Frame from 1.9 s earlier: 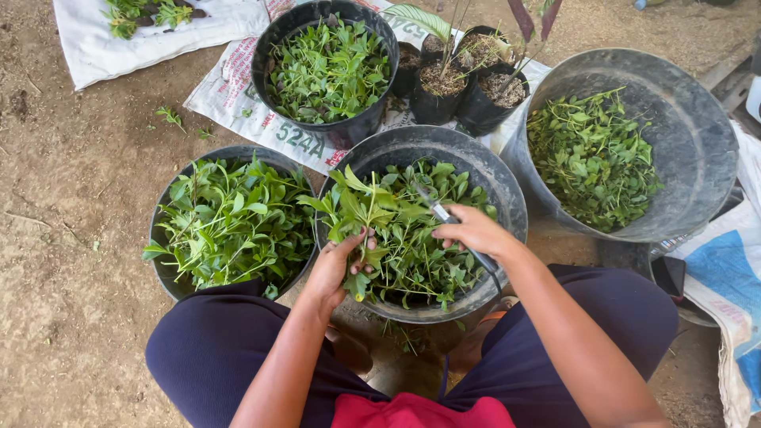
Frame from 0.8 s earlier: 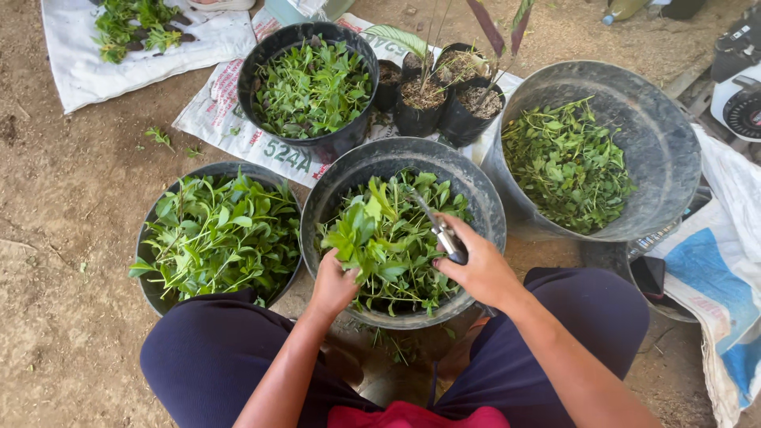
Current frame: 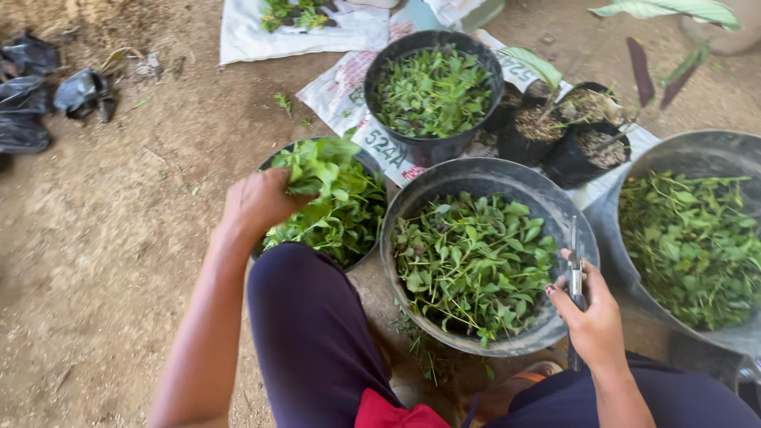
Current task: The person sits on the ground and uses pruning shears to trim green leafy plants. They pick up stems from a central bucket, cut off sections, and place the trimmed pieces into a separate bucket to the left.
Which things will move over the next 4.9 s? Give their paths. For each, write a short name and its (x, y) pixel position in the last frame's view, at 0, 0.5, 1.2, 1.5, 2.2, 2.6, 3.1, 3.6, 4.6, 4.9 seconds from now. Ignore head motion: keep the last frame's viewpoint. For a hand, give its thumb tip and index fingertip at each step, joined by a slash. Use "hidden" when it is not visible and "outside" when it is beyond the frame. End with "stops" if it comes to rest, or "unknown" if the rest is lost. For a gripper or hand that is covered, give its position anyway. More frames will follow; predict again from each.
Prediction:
pruning shears with dark handles: (575, 285) (555, 283) (614, 275) (610, 275) (523, 283) (500, 281) (601, 258) (590, 258) (527, 269) (522, 266)
thick bunch of leafy cuttings: (316, 166) (290, 184) (318, 176) (318, 176) (318, 176) (318, 176) hidden hidden hidden hidden
small bunch of leafy sprigs: hidden hidden hidden hidden (462, 179) (466, 188) (481, 193) (482, 189) (487, 178) (497, 179)
left hand: (317, 196)/(287, 192) (335, 229)/(315, 211) (378, 178)/(368, 170) (470, 262)/(453, 254) (470, 196)/(465, 200) (474, 210)/(467, 213) (480, 210)/(473, 212) (496, 245)/(491, 240) (488, 207)/(485, 202) (495, 211)/(492, 208)
right hand: (553, 287)/(562, 251) (533, 281)/(544, 249) (608, 276)/(597, 240) (601, 278)/(595, 240) (518, 307)/(520, 262) (504, 301)/(501, 263) (581, 268)/(602, 232) (571, 274)/(588, 234) (518, 290)/(522, 245) (516, 284)/(519, 242)

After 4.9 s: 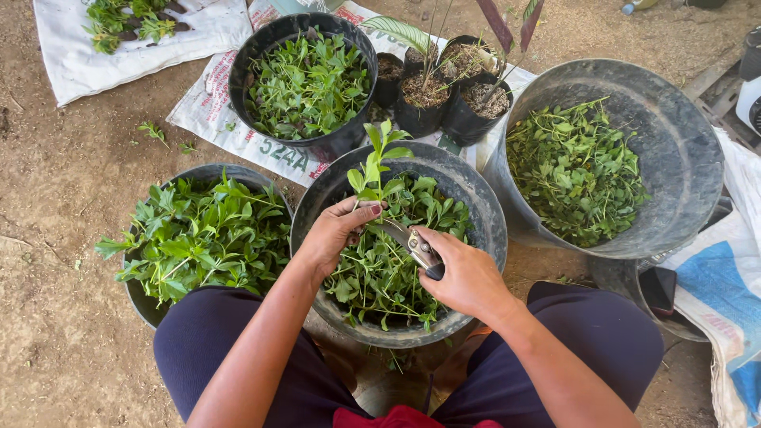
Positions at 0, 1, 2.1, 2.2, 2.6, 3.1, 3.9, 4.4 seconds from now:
pruning shears with dark handles: (424, 252) (425, 253) (506, 216) (507, 211) (483, 222) (443, 260) (430, 267) (441, 255)
small bunch of leafy sprigs: (375, 172) (374, 168) (382, 200) (409, 215) (428, 206) (377, 173) (365, 181) (362, 181)
left hand: (382, 207)/(380, 203) (384, 210)/(381, 206) (384, 224)/(391, 225) (412, 239)/(408, 236) (426, 231)/(418, 232) (378, 209)/(373, 203) (382, 218)/(378, 211) (365, 211)/(368, 202)
right hand: (423, 272)/(416, 229) (424, 273)/(416, 228) (483, 230)/(491, 183) (482, 230)/(490, 182) (463, 243)/(473, 194) (439, 282)/(432, 233) (427, 288)/(407, 249) (435, 277)/(420, 238)

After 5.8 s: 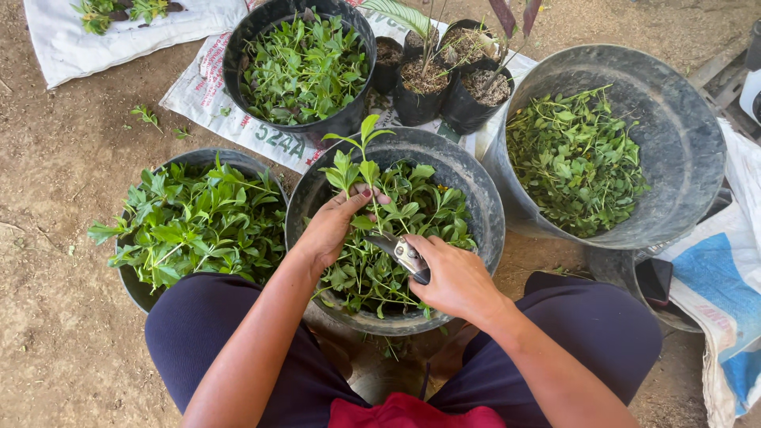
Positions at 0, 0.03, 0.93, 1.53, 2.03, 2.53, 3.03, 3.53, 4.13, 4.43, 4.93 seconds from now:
pruning shears with dark handles: (411, 259) (411, 259) (467, 223) (455, 244) (427, 252) (438, 252) (440, 254) (477, 220) (552, 198) (508, 224) (495, 214)
small bunch of leafy sprigs: (357, 169) (357, 169) (394, 206) (369, 178) (359, 185) (344, 178) (188, 208) hidden hidden hidden hidden
left hand: (370, 191)/(377, 191) (371, 191)/(378, 192) (404, 224)/(401, 235) (393, 204)/(383, 208) (382, 213)/(377, 216) (354, 209)/(341, 220) (209, 230)/(169, 189) (241, 219)/(221, 180) (445, 242)/(443, 243) (390, 175)/(404, 175) (354, 209)/(343, 178)
right hand: (415, 280)/(405, 241) (414, 281)/(405, 242) (461, 246)/(467, 202) (454, 271)/(449, 223) (428, 274)/(418, 230) (443, 281)/(438, 241) (438, 278)/(435, 240) (459, 241)/(462, 194) (560, 205)/(520, 161) (489, 249)/(478, 189) (475, 237)/(476, 182)

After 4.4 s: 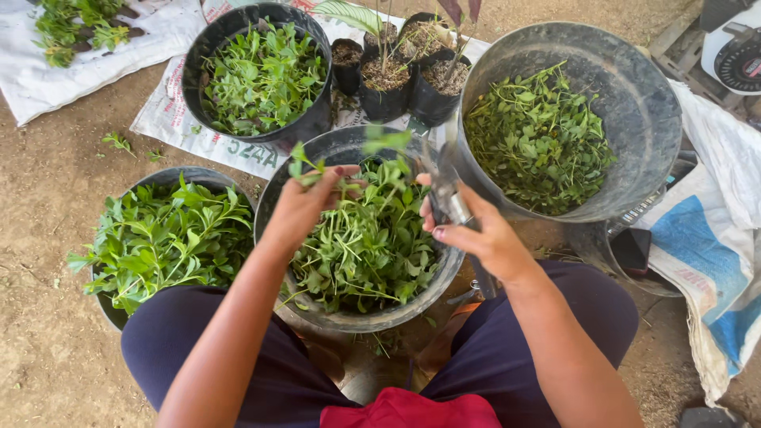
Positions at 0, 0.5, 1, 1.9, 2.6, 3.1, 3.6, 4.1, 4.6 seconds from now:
pruning shears with dark handles: (453, 208) (443, 200) (436, 214) (366, 263) (387, 232) (383, 257) (370, 257) (391, 238) (400, 234)
long leafy stem with roots: hidden hidden hidden (299, 184) (349, 191) (342, 203) (319, 184) (296, 177) hidden
left hand: (337, 172)/(354, 171) (318, 211)/(306, 182) (309, 255)/(305, 252) (284, 189)/(289, 177) (302, 209)/(308, 199) (307, 230)/(293, 251) (326, 202)/(337, 201) (297, 205)/(305, 202) (355, 243)/(356, 242)
right hand: (435, 235)/(423, 177) (426, 224)/(423, 170) (419, 241)/(410, 182) (360, 282)/(338, 263) (376, 251)/(358, 219) (375, 278)/(360, 236) (376, 285)/(360, 237) (403, 261)/(387, 220) (398, 261)/(391, 212)

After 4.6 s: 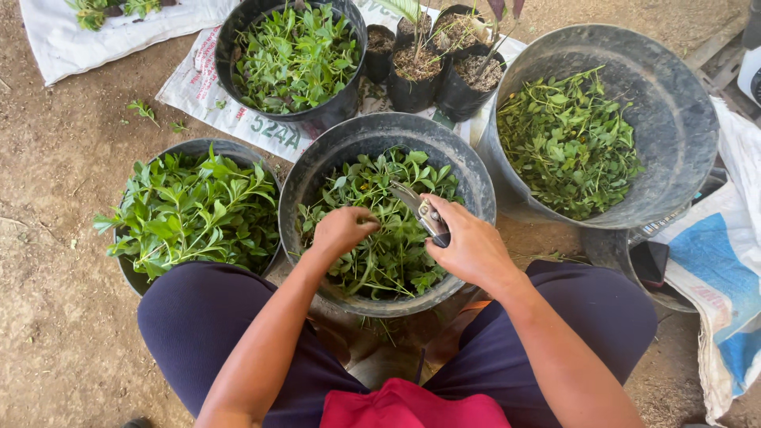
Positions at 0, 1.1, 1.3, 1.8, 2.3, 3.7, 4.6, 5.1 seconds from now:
pruning shears with dark handles: (432, 221) (392, 240) (396, 239) (410, 232) (454, 199) (423, 234) (424, 242) (476, 198)
long leafy stem with roots: hidden (345, 180) (343, 175) (140, 184) hidden hidden hidden hidden
small bunch of long green shoots: hidden hidden hidden hidden hidden (331, 155) (378, 140) (387, 134)
left hand: (379, 228)/(379, 227) (360, 205)/(353, 200) (354, 202)/(349, 200) (176, 209)/(156, 203) (395, 246)/(397, 240) (364, 186)/(371, 188) (367, 179)/(376, 178) (434, 207)/(431, 209)
right hand: (427, 247)/(423, 198) (394, 259)/(384, 218) (401, 263)/(390, 223) (409, 256)/(405, 216) (438, 226)/(448, 173) (426, 258)/(416, 214) (441, 266)/(425, 232) (468, 221)/(476, 177)

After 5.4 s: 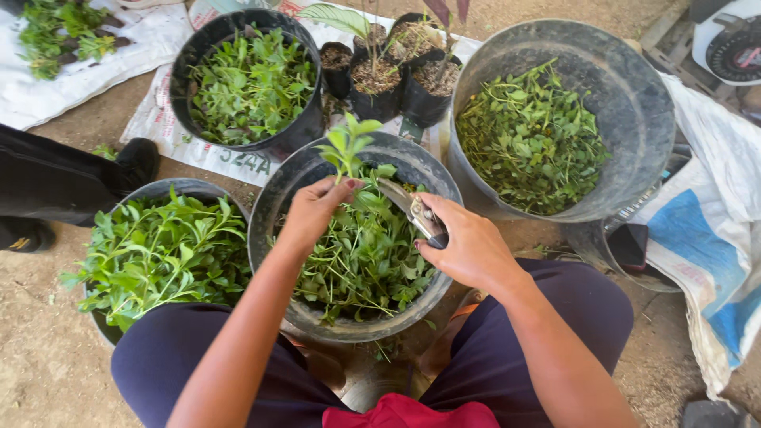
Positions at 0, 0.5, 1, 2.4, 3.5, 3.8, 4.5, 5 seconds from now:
pruning shears with dark handles: (426, 220) (383, 251) (386, 254) (399, 241) (432, 204) (406, 230) (378, 263) (431, 210)
small bunch of long green shoots: (346, 152) (300, 172) (310, 172) (275, 171) (381, 182) (333, 182) (311, 185) (328, 177)
left hand: (353, 180)/(354, 180) (312, 199)/(318, 195) (320, 200)/(329, 191) (288, 194)/(301, 182) (394, 213)/(388, 211) (349, 214)/(343, 215) (336, 221)/(332, 213) (344, 204)/(355, 213)
right hand: (419, 246)/(418, 195) (387, 277)/(376, 235) (393, 276)/(381, 236) (403, 271)/(397, 231) (415, 229)/(419, 176) (394, 260)/(392, 208) (381, 286)/(372, 244) (424, 237)/(431, 193)

